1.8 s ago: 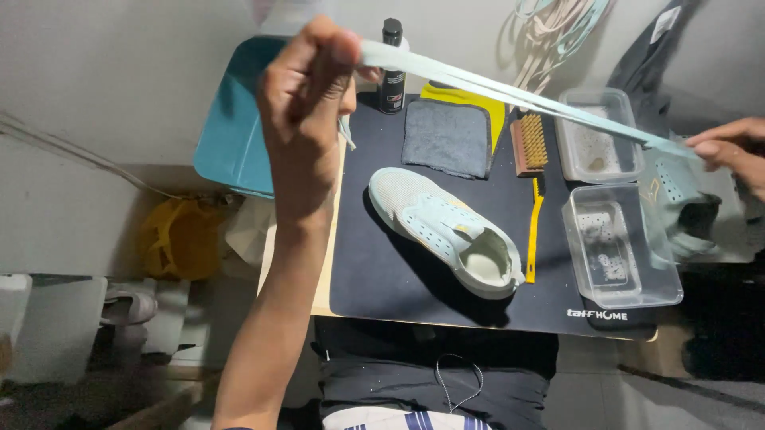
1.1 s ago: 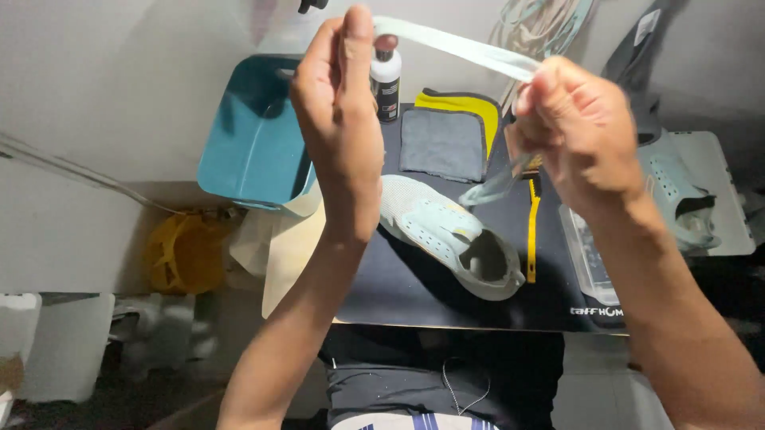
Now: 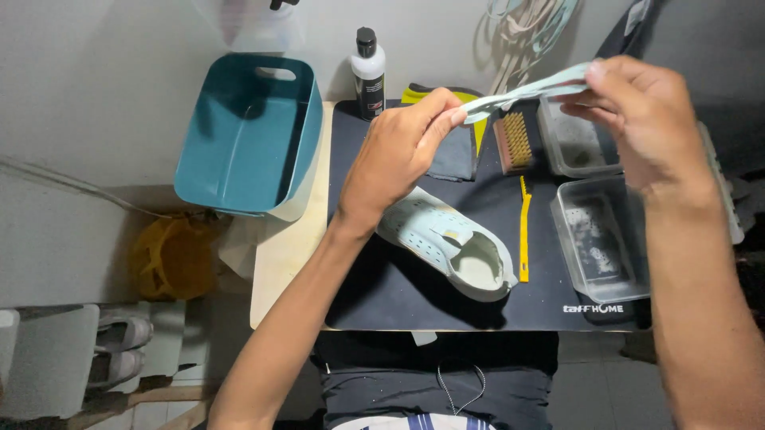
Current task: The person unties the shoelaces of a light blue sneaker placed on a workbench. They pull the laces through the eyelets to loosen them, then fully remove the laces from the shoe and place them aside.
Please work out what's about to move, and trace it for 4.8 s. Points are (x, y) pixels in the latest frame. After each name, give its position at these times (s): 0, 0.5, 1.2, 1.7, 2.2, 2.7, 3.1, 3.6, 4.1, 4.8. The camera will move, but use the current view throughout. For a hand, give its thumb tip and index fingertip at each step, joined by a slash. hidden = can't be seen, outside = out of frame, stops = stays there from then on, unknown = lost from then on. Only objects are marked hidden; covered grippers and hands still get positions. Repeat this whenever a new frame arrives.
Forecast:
light blue shoelace: (526, 92) (475, 111) (540, 7) outside outside outside (548, 2) hidden hidden hidden
light blue sneaker: (442, 241) (442, 241) (442, 241) (442, 241) (442, 241) (442, 241) (442, 241) (442, 241) (426, 246) (397, 274)
left hand: (461, 113)/(455, 126) (474, 106)/(465, 114) (525, 8)/(518, 4) unknown
right hand: (588, 72)/(571, 81) (478, 114)/(467, 124) (562, 16)/(573, 1) outside outside (534, 8)/(555, 24) (535, 54)/(578, 49) (509, 236)/(504, 199) (492, 284)/(489, 262) (415, 335)/(440, 267)

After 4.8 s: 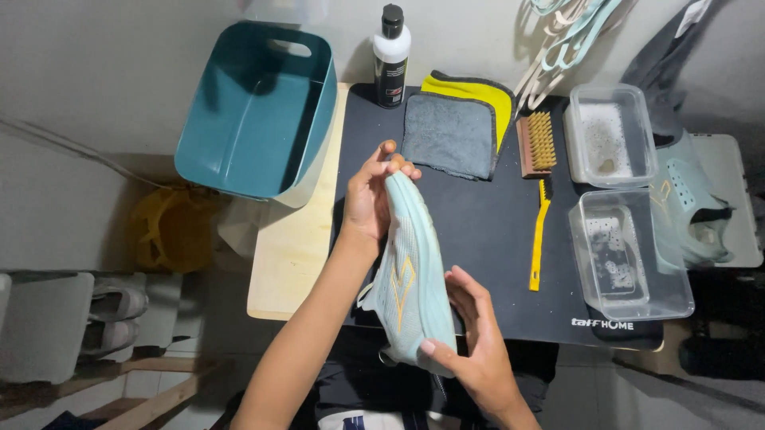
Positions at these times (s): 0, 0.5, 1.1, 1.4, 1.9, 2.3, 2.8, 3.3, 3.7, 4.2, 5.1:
light blue sneaker: (412, 275) (459, 231) (444, 224) (442, 226) (442, 237) (440, 248) (452, 249) (438, 224) (434, 209) (447, 219) (450, 234)
left hand: (390, 163)/(390, 149) (371, 161)/(418, 139) (407, 171)/(404, 145) (403, 192)/(404, 166) (406, 320)/(402, 246) (465, 337)/(400, 253) (476, 347)/(408, 256) (379, 248)/(394, 240) (390, 240)/(395, 229) (397, 187)/(401, 170) (416, 170)/(421, 164)
right hand: (426, 340)/(455, 269) (414, 329)/(512, 247) (428, 319)/(478, 254) (427, 304)/(472, 251) (431, 315)/(481, 256) (449, 329)/(480, 281) (461, 336)/(484, 286) (518, 266)/(526, 240) (611, 247)/(692, 195) (598, 273)/(714, 241) (490, 242)/(503, 194)

